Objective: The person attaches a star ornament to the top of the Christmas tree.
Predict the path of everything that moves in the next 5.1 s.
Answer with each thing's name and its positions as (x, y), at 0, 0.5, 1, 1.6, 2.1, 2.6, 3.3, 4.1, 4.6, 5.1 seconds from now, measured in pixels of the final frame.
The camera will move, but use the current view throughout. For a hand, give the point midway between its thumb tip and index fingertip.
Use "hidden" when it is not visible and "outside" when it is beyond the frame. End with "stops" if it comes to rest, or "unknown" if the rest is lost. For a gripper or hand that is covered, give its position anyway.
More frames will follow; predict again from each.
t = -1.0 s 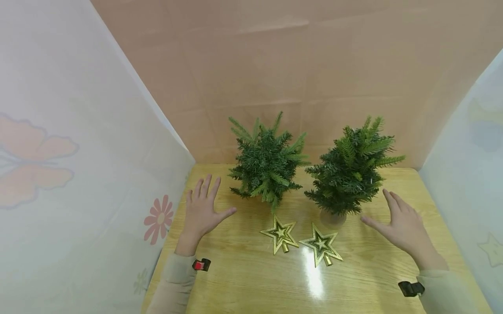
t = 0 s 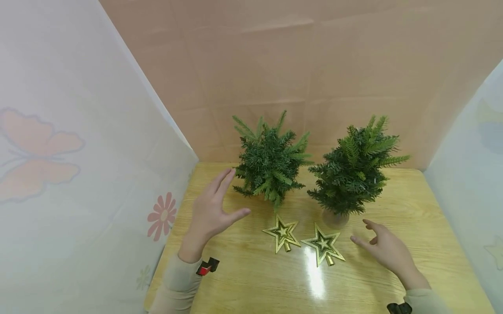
left hand: (246, 191) (269, 194) (298, 192) (319, 183) (331, 179) (339, 175) stops
right hand: (365, 231) (355, 243) (346, 250) (340, 253) (338, 255) (339, 256) (342, 259) (347, 256) (351, 259) (354, 259)

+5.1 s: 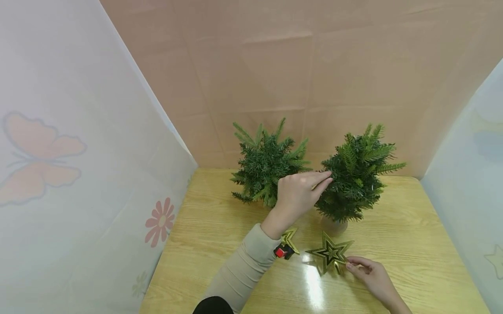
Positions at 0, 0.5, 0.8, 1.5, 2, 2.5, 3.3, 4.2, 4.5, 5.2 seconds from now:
gold star tree topper: (332, 254) (334, 252) (336, 250) (342, 246) (347, 241) (354, 235) (364, 223) (372, 202) (376, 197) (387, 183)
right hand: (352, 266) (356, 264) (358, 262) (364, 258) (369, 255) (377, 251) (387, 242) (392, 224) (395, 219) (404, 205)

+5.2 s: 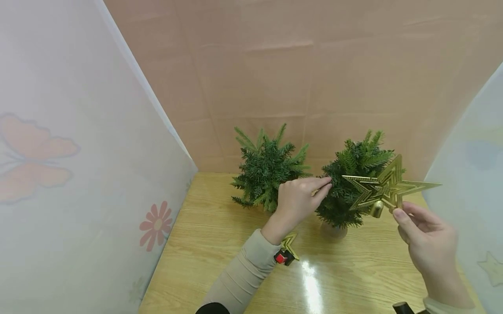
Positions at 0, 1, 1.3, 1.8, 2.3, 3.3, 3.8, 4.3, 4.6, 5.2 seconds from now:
gold star tree topper: (387, 188) (401, 161) (404, 155) (409, 139) (411, 123) (410, 99) (404, 98) (396, 102) (394, 105) (388, 113)
right hand: (404, 210) (421, 184) (423, 178) (425, 161) (426, 145) (423, 125) (417, 122) (411, 122) (409, 125) (404, 133)

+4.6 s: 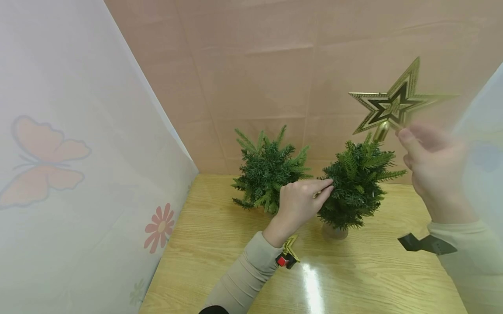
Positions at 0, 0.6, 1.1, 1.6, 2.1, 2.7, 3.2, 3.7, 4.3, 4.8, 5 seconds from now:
gold star tree topper: (395, 106) (388, 114) (391, 114) stops
left hand: (339, 185) (339, 185) (339, 184) (340, 184) (338, 184) (328, 185) (293, 180) (249, 171) (244, 171) (252, 172) (253, 172)
right hand: (410, 126) (404, 134) (406, 135) (412, 136) (420, 143) (407, 183) (358, 223) (320, 240) (305, 246) (302, 251) (301, 252)

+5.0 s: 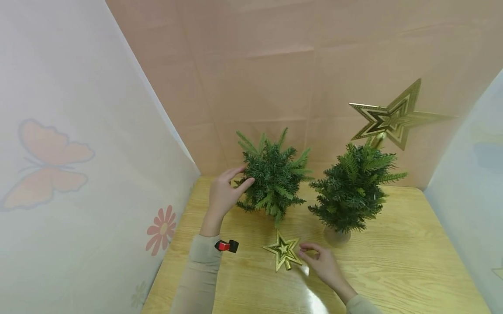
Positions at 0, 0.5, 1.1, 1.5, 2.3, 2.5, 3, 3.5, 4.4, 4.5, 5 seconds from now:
right hand: (304, 254) (302, 256) (302, 258) (300, 260) (299, 262) (299, 263) stops

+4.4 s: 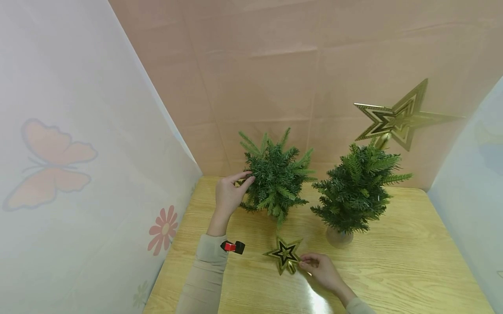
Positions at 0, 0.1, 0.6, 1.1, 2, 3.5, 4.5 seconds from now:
gold star tree topper: (284, 254) (284, 254) (282, 255) (282, 255) (279, 252) (276, 230) (274, 208)
right hand: (304, 266) (303, 266) (302, 267) (301, 268) (299, 263) (299, 245) (297, 226)

